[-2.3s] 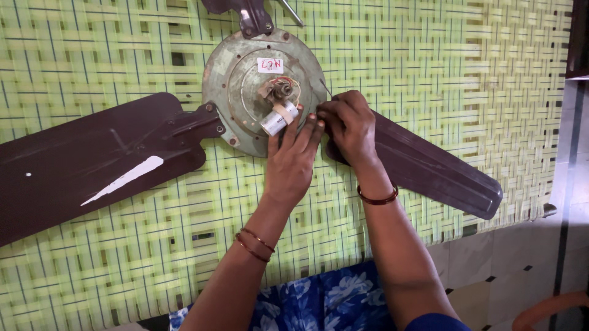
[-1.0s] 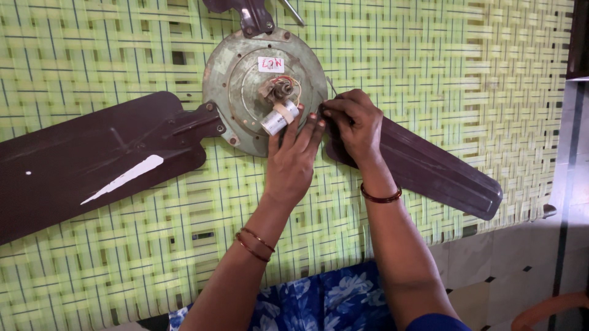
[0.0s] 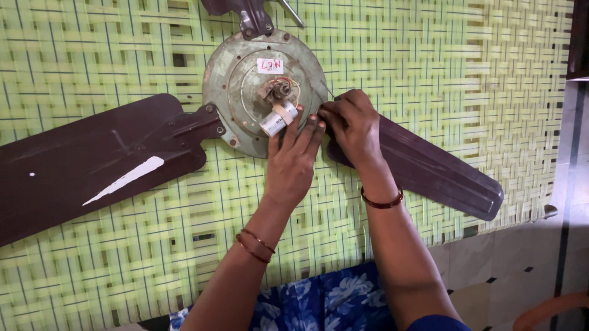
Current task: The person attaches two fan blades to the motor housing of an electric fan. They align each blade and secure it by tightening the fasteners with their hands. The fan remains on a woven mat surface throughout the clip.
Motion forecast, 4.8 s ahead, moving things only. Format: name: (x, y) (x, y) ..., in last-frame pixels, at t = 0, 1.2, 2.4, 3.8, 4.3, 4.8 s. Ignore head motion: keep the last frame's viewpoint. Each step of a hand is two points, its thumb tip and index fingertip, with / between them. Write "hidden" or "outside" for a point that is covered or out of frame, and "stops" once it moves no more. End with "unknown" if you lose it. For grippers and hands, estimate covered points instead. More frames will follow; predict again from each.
small black-handled screwdriver: (333, 97) (335, 94) (336, 95) (360, 111) (358, 111) (352, 111)
right hand: (324, 112)/(327, 104) (321, 111)/(329, 108) (327, 110)/(328, 105) (363, 111)/(367, 108) (352, 112)/(356, 104) (345, 114)/(350, 105)

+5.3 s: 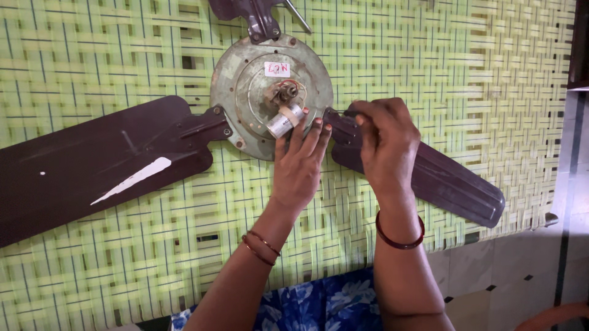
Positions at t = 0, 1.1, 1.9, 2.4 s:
small black-handled screwdriver: (359, 114) (357, 114) (357, 113) (367, 101)
right hand: (361, 111)/(357, 104) (357, 116)/(358, 106) (371, 109)/(359, 106) (370, 107)/(370, 96)

